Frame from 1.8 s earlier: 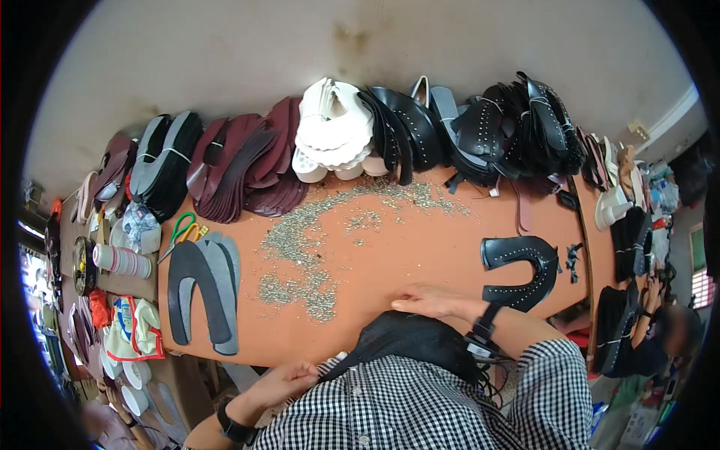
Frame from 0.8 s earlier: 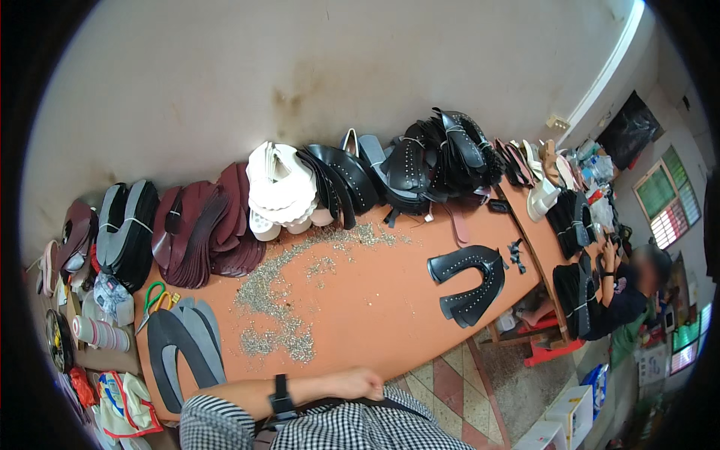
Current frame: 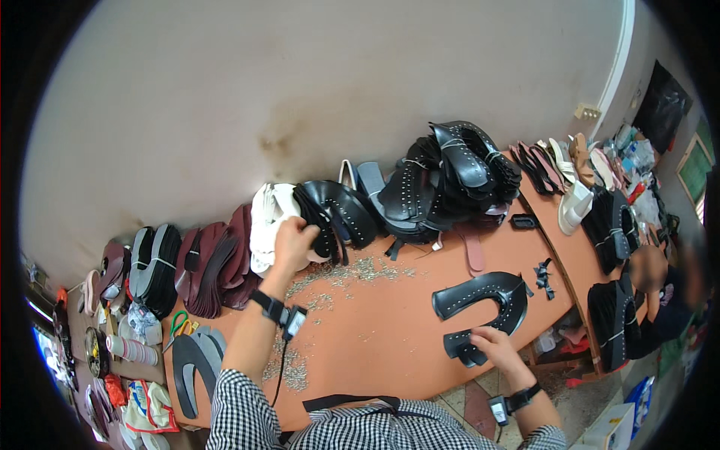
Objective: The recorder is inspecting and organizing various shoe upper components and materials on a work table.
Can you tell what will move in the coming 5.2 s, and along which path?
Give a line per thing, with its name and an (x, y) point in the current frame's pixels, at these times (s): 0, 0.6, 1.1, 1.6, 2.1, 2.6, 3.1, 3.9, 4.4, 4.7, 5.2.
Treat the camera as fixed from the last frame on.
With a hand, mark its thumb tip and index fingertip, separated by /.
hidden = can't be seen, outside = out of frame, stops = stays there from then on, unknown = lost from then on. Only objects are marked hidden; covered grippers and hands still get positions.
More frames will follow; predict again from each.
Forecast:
loose stack of black studded shoe uppers: (336, 216) (325, 219) (327, 211) (470, 258) (494, 310) (497, 312) (524, 323) (484, 313) (495, 308) stops
left hand: (317, 230)/(305, 228) (312, 217)/(294, 204) (308, 201)/(306, 189) (461, 310)/(452, 269) (454, 302)/(459, 286) (459, 301)/(464, 292) (497, 350)/(507, 343) (464, 288)/(458, 274) (468, 301)/(465, 279) (461, 314)/(458, 298) (462, 310)/(455, 284)
right hand: (473, 337)/(472, 332) (478, 310)/(473, 311) (482, 308)/(476, 308) (466, 358)/(452, 302) (484, 328)/(479, 326) (483, 336)/(509, 326) (518, 337)/(536, 327) (509, 326)/(507, 317) (520, 319)/(534, 316) (503, 331)/(506, 326) (510, 328)/(525, 316)

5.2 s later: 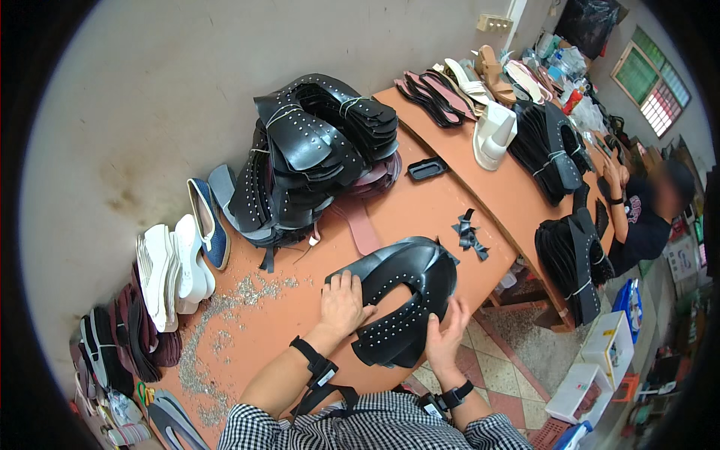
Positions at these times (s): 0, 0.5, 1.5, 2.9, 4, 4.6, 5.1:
left hand: (373, 307)/(355, 278) (370, 307)/(369, 288) (357, 275)/(349, 258) (389, 321)/(388, 314) (369, 299)/(357, 275) (383, 311)/(381, 306) (365, 293)/(354, 282)
right hand: (437, 316)/(453, 299) (388, 302)/(382, 299) (396, 294)/(389, 300) (395, 295)/(393, 291) (400, 303)/(400, 298) stops

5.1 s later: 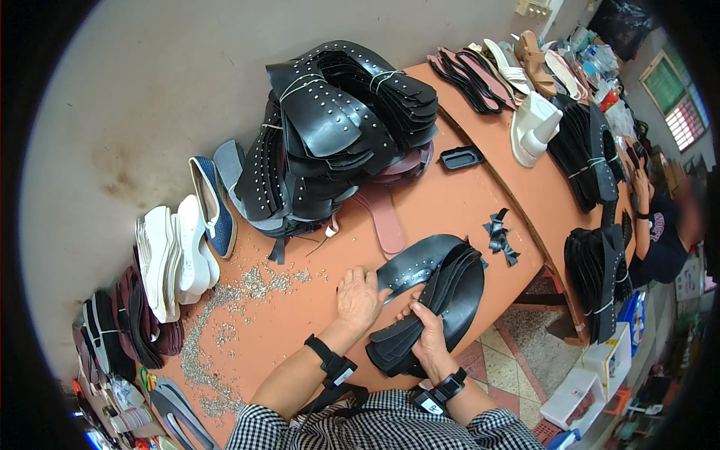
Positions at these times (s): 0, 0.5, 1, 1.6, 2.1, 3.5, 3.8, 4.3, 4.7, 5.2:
loose stack of black studded shoe uppers: (448, 289) (448, 290) (447, 293) (444, 293) (444, 294) (442, 292) (436, 286) (440, 292) (465, 289) (475, 249)
left hand: (383, 290)/(372, 277) (409, 325)/(407, 315) (382, 297)/(373, 280) (401, 320)/(403, 312) (378, 300)/(370, 290) (406, 324)/(390, 300) (392, 299)/(380, 285) (410, 304)/(399, 283) (460, 334)/(460, 314) (442, 289)/(445, 243)
right hand: (415, 305)/(415, 296) (420, 305)/(416, 298) (421, 305)/(418, 296) (428, 306)/(420, 296) (421, 306)/(417, 296) (432, 302)/(407, 295) (389, 336)/(401, 309) (459, 309)/(463, 300) (475, 307)/(469, 295) (503, 278)/(493, 274)

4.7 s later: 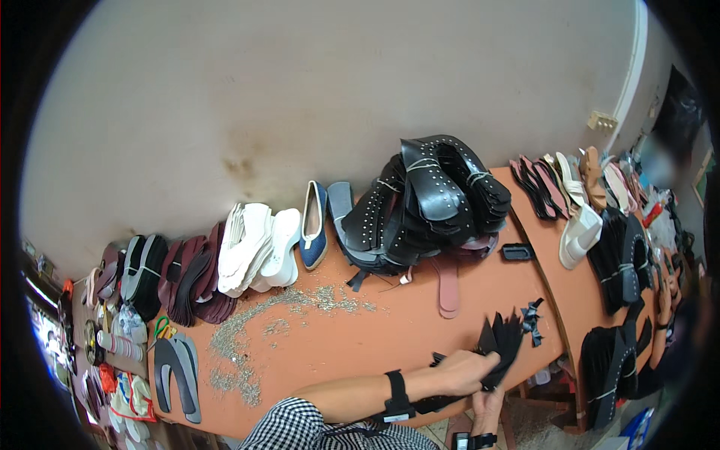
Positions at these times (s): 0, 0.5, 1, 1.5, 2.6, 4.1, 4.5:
loose stack of black studded shoe uppers: (493, 351) (508, 322) (492, 324) (482, 315) (495, 314) (482, 309) (481, 308)
tied bundle of black studded uppers: (450, 182) (450, 182) (450, 182) (450, 182) (452, 176) (468, 184) (468, 184)
tied bundle of black studded uppers: (413, 236) (413, 236) (413, 236) (413, 236) (413, 236) (421, 189) (421, 186)
left hand: (480, 382)/(485, 365) (477, 342)/(488, 310) (472, 331)/(467, 317) (452, 309)/(441, 294) (463, 203)/(438, 190) (422, 183)/(398, 182) (433, 189)/(401, 179)
right hand: (495, 372)/(493, 362) (524, 359)/(516, 354) (512, 351)/(505, 349) (494, 352)/(492, 352) (500, 347)/(507, 346) (490, 347)/(506, 345) (491, 343)/(503, 340)

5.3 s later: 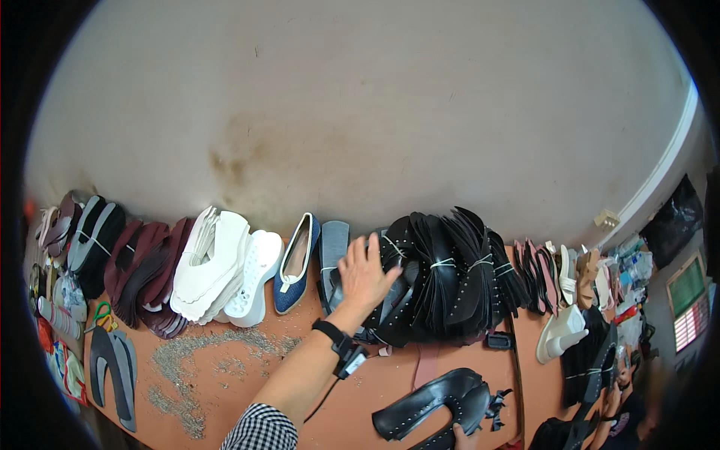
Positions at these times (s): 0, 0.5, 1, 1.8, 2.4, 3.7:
loose stack of black studded shoe uppers: (454, 394) (455, 397) (454, 396) (455, 393) (444, 417) (444, 417)
tied bundle of black studded uppers: (393, 268) (376, 277) stops
left hand: (395, 270)/(374, 235) (391, 376)/(396, 353) (367, 432)/(372, 403) (208, 444)/(206, 437) (184, 434)/(179, 428) (130, 384)/(118, 373)
right hand: (457, 423)/(469, 418) (453, 427)/(460, 421) (444, 427)/(464, 417) (456, 415)/(485, 407) (370, 440)/(376, 430) outside/(325, 438)

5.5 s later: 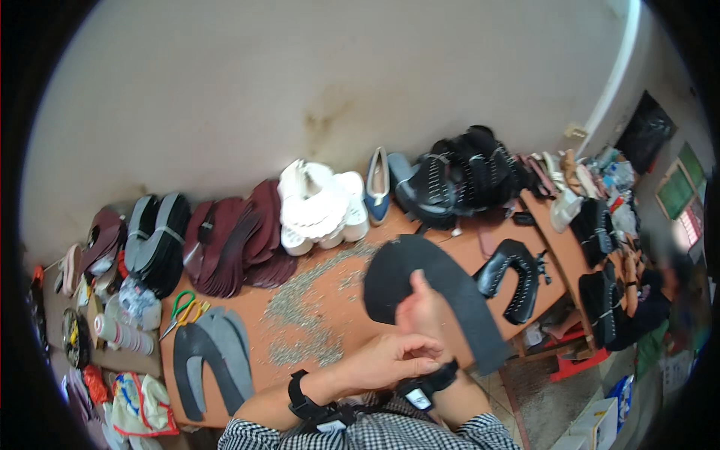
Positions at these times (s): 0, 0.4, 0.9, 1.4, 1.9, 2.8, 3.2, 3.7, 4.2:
plain black U-shaped shoe upper: (428, 276) (436, 281) (405, 288) (406, 295) (404, 290) (396, 289) (391, 292) (360, 300) (348, 284)
left hand: (428, 364)/(436, 354) (278, 327)/(279, 323) (325, 315)/(324, 311) (318, 326)/(317, 321) (339, 354)/(340, 333) (333, 327)/(334, 323) (319, 315)/(316, 317) (307, 317)/(307, 323) (354, 322)/(346, 317)
right hand: (421, 272)/(407, 277) (463, 280)/(454, 269) (417, 300)/(421, 300) (417, 312)/(426, 310) (417, 301)/(429, 304) (400, 307)/(410, 306) (403, 309)/(409, 305) (375, 317)/(377, 310) (360, 319)/(365, 318)

